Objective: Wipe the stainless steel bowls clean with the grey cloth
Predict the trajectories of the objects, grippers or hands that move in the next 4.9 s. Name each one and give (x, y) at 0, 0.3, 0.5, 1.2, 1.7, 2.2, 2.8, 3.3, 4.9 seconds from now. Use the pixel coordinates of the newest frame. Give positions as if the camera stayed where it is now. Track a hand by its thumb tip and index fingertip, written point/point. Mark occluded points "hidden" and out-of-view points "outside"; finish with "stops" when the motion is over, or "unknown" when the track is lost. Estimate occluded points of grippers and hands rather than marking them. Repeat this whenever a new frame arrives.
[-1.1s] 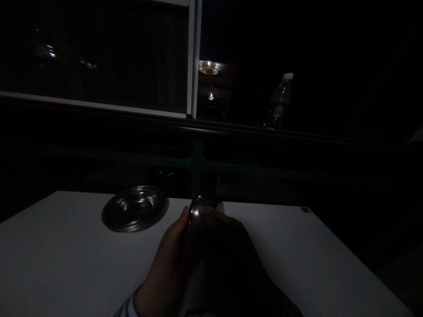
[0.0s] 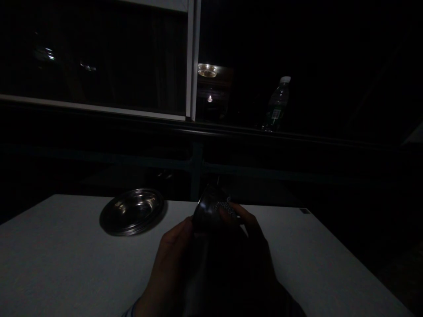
small stainless steel bowl: (211, 213) (203, 209) (208, 214) (216, 221) (217, 221) (217, 222) (217, 221) (217, 221) (220, 227)
grey cloth: (225, 212) (206, 223) (217, 214) (232, 213) (225, 210) (234, 211) (235, 210) (224, 209) (232, 211)
left hand: (198, 218)/(209, 224) (189, 211)/(202, 209) (195, 217)/(204, 217) (207, 222)/(214, 235) (207, 220)/(214, 237) (207, 222)/(212, 229) (203, 220)/(213, 229) (210, 223)/(216, 238) (214, 226)/(224, 240)
right hand: (216, 234)/(210, 214) (212, 239)/(203, 219) (215, 239)/(209, 218) (222, 233)/(217, 215) (219, 234)/(216, 219) (225, 228)/(222, 211) (234, 223)/(226, 206) (217, 235)/(216, 217) (223, 222)/(221, 208)

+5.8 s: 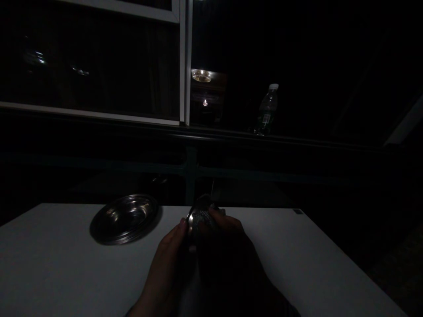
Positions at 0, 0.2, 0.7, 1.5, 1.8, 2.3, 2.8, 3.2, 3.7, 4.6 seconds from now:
small stainless steel bowl: (203, 224) (201, 222) (205, 224) (211, 229) (209, 228) (198, 224) (199, 221) (200, 219) (206, 223) (209, 226)
grey cloth: (206, 220) (208, 218) (208, 217) (221, 214) (214, 217) (197, 230) (200, 227) (211, 220) (215, 214) (211, 219)
right hand: (201, 248)/(197, 222) (200, 244)/(198, 219) (201, 243)/(203, 217) (215, 232)/(216, 213) (206, 242)/(205, 222) (188, 254)/(180, 236) (192, 255)/(186, 237) (199, 246)/(196, 225) (209, 241)/(208, 218) (206, 239)/(204, 220)

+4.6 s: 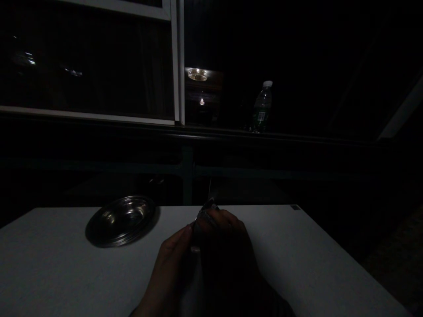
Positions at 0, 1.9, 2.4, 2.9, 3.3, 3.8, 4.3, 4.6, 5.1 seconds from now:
small stainless steel bowl: (205, 225) (194, 215) (191, 214) (197, 218) (205, 225) (203, 222) (209, 230) (208, 232) (209, 235)
grey cloth: (208, 218) (196, 221) (197, 221) (206, 216) (219, 210) (209, 212) (221, 209) (216, 210) (217, 213)
left hand: (199, 228)/(204, 241) (185, 252)/(174, 219) (182, 222)/(188, 217) (190, 223)/(199, 229) (194, 224)/(210, 242) (192, 222)/(203, 230) (201, 226)/(212, 244) (199, 226)/(209, 243) (200, 227)/(209, 248)
right hand: (202, 238)/(201, 219) (189, 250)/(183, 232) (191, 253)/(182, 235) (201, 242)/(196, 220) (220, 227)/(213, 208) (195, 244)/(189, 225) (218, 226)/(214, 211) (206, 232)/(209, 216) (205, 236)/(206, 222)

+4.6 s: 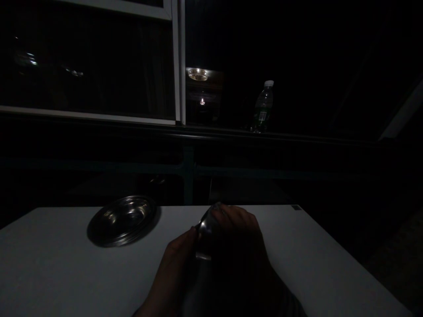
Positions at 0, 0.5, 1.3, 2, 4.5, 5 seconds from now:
small stainless steel bowl: (210, 232) (210, 235) (206, 232) (207, 232) (190, 230) (189, 228)
grey cloth: (217, 210) (218, 213) (206, 223) (224, 212) (194, 227) (198, 225)
left hand: (201, 226)/(210, 243) (202, 228)/(210, 248) (201, 226)/(206, 241) (193, 225)/(201, 232) (185, 253)/(178, 222) (185, 231)/(185, 222)
right hand: (208, 232)/(210, 217) (207, 236)/(207, 222) (199, 246)/(194, 231) (229, 216)/(218, 206) (180, 261)/(174, 248) (182, 261)/(175, 248)

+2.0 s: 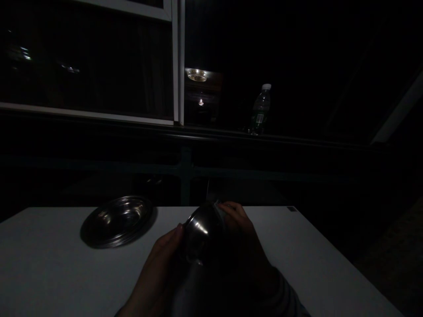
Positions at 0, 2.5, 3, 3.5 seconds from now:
small stainless steel bowl: (204, 232) (187, 231) (186, 228) (195, 233)
grey cloth: (221, 213) (191, 228) (195, 226) (202, 222)
left hand: (190, 225)/(198, 232) (181, 254)/(175, 223) (182, 231)/(182, 223) (194, 224)/(200, 237)
right hand: (226, 216)/(215, 207) (176, 262)/(171, 248) (178, 262)/(171, 249) (192, 245)/(190, 227)

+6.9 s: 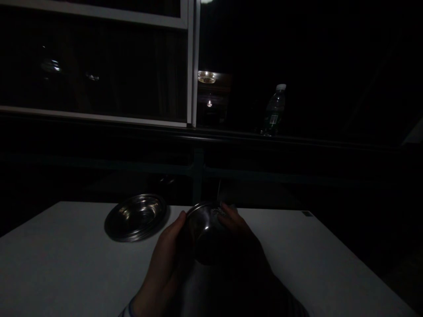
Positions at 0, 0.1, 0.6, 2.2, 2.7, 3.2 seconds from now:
small stainless steel bowl: (207, 232) (210, 237) (206, 234) (198, 225) (196, 224) (190, 219)
grey cloth: (226, 214) (227, 214) (218, 216) (217, 217) (218, 217) (213, 227)
right hand: (223, 238)/(217, 216) (208, 245)/(206, 222) (217, 237)/(215, 211) (218, 235)/(221, 206) (220, 231)/(220, 206) (211, 237)/(212, 212)

